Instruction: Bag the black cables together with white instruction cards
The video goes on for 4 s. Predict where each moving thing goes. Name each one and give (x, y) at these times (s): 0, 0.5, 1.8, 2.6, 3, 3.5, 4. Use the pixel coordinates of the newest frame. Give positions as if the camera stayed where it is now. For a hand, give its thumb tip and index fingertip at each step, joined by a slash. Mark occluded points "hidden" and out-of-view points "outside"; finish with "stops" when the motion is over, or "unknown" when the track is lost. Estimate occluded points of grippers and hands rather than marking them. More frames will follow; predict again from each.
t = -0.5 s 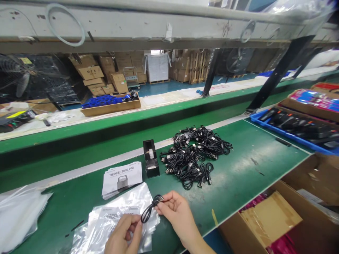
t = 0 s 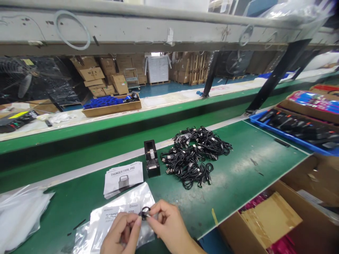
clear plastic bag: hidden (110, 237) (133, 231) (134, 229) (139, 228) (129, 229) (127, 234)
white instruction card: hidden hidden (136, 236) (134, 227) (139, 226) (130, 225) (128, 230)
coiled black cable: (145, 213) (116, 230) (129, 249) (135, 241) (139, 240) (131, 242) (129, 250)
right hand: (148, 218)/(148, 218) (122, 252)/(121, 243) (143, 228)/(147, 201) (153, 199)/(139, 207) (148, 199)/(144, 189) (155, 179)/(155, 177) (150, 167)/(151, 173)

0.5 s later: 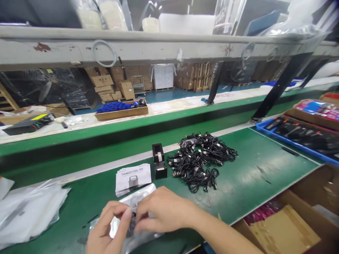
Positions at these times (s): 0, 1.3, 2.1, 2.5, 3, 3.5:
clear plastic bag: (127, 226) (147, 222) (146, 223) (150, 223) (140, 224) (139, 228)
white instruction card: hidden (150, 226) (146, 222) (150, 222) (141, 220) (141, 224)
coiled black cable: (132, 220) (145, 237) (147, 234) (150, 234) (142, 236) (142, 241)
left hand: (128, 208)/(125, 208) (135, 210)/(133, 216) (120, 201)/(129, 195) (142, 210)/(139, 206) (135, 213)/(138, 215) (134, 216)/(137, 222)
right hand: (138, 239)/(137, 232) (159, 216)/(161, 195) (162, 198)/(150, 204) (158, 197)/(154, 188) (164, 179)/(163, 178) (160, 168)/(160, 174)

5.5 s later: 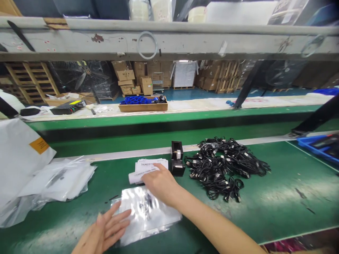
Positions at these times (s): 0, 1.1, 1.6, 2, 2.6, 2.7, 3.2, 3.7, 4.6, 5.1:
clear plastic bag: (148, 212) (141, 210) (145, 208) (144, 207) (149, 210) (149, 210) (145, 208) (145, 205) (147, 206) (152, 202)
white instruction card: (144, 175) (191, 201) (198, 199) (193, 201) (184, 218) (183, 219) (144, 211) (142, 210) (145, 210) (149, 201)
coiled black cable: hidden hidden hidden hidden hidden hidden hidden (202, 173) (183, 210) (172, 196)
right hand: (150, 182)/(147, 186) (203, 197)/(196, 192) (209, 197)/(201, 192) (203, 199)/(196, 193) (195, 219)/(188, 221) (192, 225)/(188, 227) (183, 191)/(177, 189) (204, 174)/(197, 172) (191, 200)/(187, 199) (182, 193)/(181, 193)

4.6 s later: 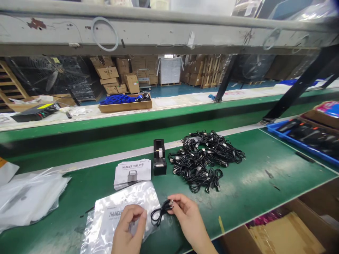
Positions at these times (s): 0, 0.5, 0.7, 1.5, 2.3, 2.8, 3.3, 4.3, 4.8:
clear plastic bag: (124, 215) (130, 210) (131, 210) (118, 225) (144, 252) (144, 229) (148, 222) (155, 211) (146, 209)
white instruction card: (121, 220) (125, 210) (126, 209) (114, 213) outside (145, 237) (150, 226) (156, 211) (148, 207)
coiled black cable: (162, 212) (151, 199) (149, 204) (114, 205) (126, 225) (136, 241) (141, 233) (149, 223) (141, 223)
left hand: (146, 212)/(147, 216) (145, 215)/(143, 216) (140, 212)/(141, 214) (99, 212)/(104, 201) (145, 243)/(165, 232) unknown
right hand: (169, 200)/(168, 199) (160, 194)/(160, 195) (156, 196)/(154, 194) (112, 221)/(119, 213) outside (162, 224)/(165, 217) (168, 205)/(157, 181) (167, 181)/(162, 184) (163, 165)/(163, 164)

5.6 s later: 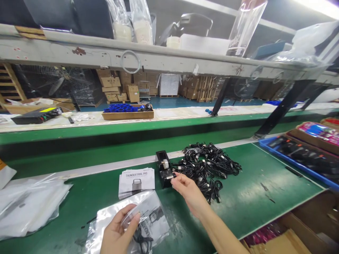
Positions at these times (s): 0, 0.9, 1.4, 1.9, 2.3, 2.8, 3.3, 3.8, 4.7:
white instruction card: (149, 223) (142, 227) hidden hidden hidden hidden hidden hidden hidden
coiled black cable: (142, 240) (145, 248) hidden hidden hidden hidden hidden hidden hidden
clear plastic bag: hidden hidden (124, 233) (124, 232) (126, 229) (134, 237) (124, 228) (129, 226) (128, 226)
white instruction card: hidden hidden (136, 184) (136, 184) (136, 181) (122, 210) (175, 214) (174, 213) (173, 224)
left hand: (140, 212)/(135, 205) (143, 219)/(130, 209) unknown
right hand: (172, 179)/(175, 186) (148, 222)/(161, 231) (151, 232)/(155, 242) (151, 216)/(151, 225) (140, 193)/(139, 176) (138, 210)/(134, 206) (187, 209)/(190, 217) (187, 215)/(190, 226) (183, 222)/(188, 232)

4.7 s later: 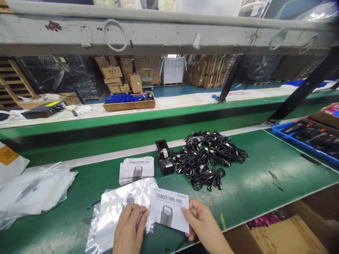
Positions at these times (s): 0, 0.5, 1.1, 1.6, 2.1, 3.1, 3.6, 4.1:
clear plastic bag: (127, 210) (130, 212) (130, 207) (131, 207) (131, 207) (123, 215) (115, 223) (138, 230)
white instruction card: (169, 210) (164, 217) (130, 212) (129, 210) (129, 208) (120, 219) (111, 230) (137, 237)
coiled black cable: hidden hidden hidden (187, 155) (181, 175) (151, 221) (113, 238) (135, 245)
right hand: (180, 208)/(185, 217) (175, 217)/(177, 223) (145, 216)/(149, 210) (190, 156)/(185, 152) (189, 174)/(184, 172) (155, 217)/(149, 219) (109, 229)/(113, 226) (150, 212)/(152, 213)

